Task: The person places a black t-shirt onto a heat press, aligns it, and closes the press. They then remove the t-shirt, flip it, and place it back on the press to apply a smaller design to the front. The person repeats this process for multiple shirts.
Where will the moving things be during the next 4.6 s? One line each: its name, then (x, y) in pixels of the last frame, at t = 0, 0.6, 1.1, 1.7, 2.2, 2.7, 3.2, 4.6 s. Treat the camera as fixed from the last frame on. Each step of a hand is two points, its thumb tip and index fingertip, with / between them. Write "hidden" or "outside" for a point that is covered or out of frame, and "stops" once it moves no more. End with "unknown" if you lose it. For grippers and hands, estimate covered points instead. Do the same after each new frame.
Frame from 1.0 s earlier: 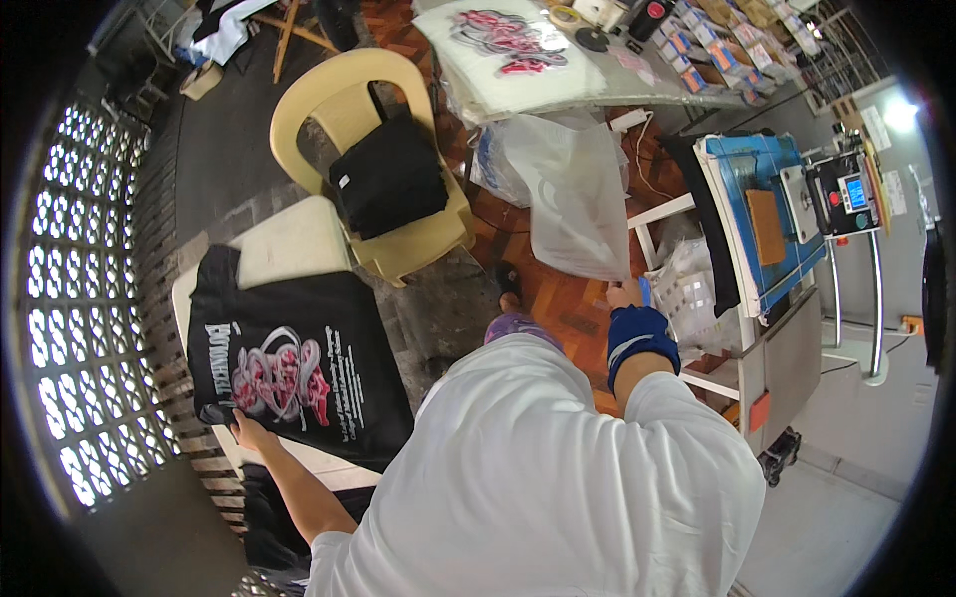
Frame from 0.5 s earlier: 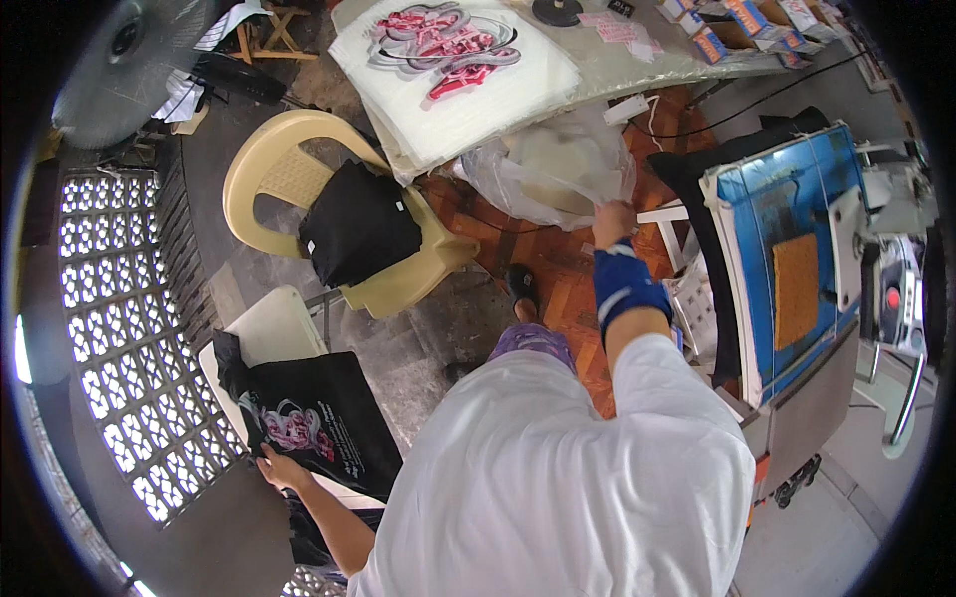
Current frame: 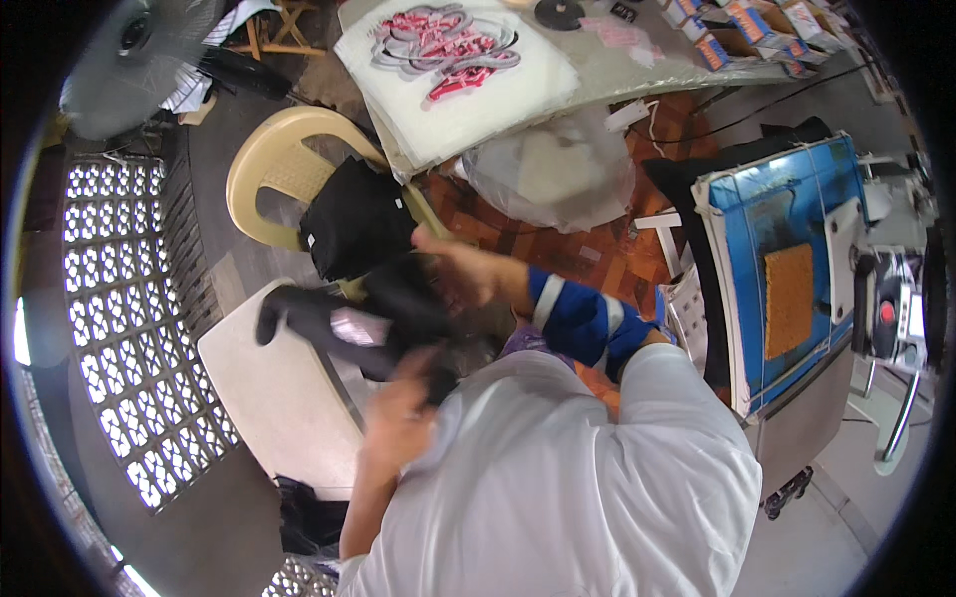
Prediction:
black t-shirt with pink printed graphics: (373, 321) (611, 368) (619, 449) (702, 441) (744, 374) (726, 374) (758, 233) (758, 233)
blue and white heat press head: (807, 269) (807, 269) (807, 269) (807, 269) (807, 269) (807, 269) (835, 245) (831, 410)
small transfer film strip: hidden (625, 460) (621, 539) (724, 553) (815, 437) (821, 417) (827, 406) (567, 206)
left hand: (419, 410)/(417, 387) (558, 421)/(566, 421) (631, 472)/(649, 468) (805, 454)/(815, 458) (880, 325)/(877, 316) (849, 352)/(857, 337) (882, 388)/(886, 376) (556, 186)/(551, 183)
right hand: (423, 251)/(417, 281) (628, 493)/(640, 480) (644, 581)/(659, 578) (732, 580)/(739, 576) (833, 463)/(833, 459) (833, 420)/(835, 417) (831, 415)/(834, 408) (854, 488)/(852, 508)

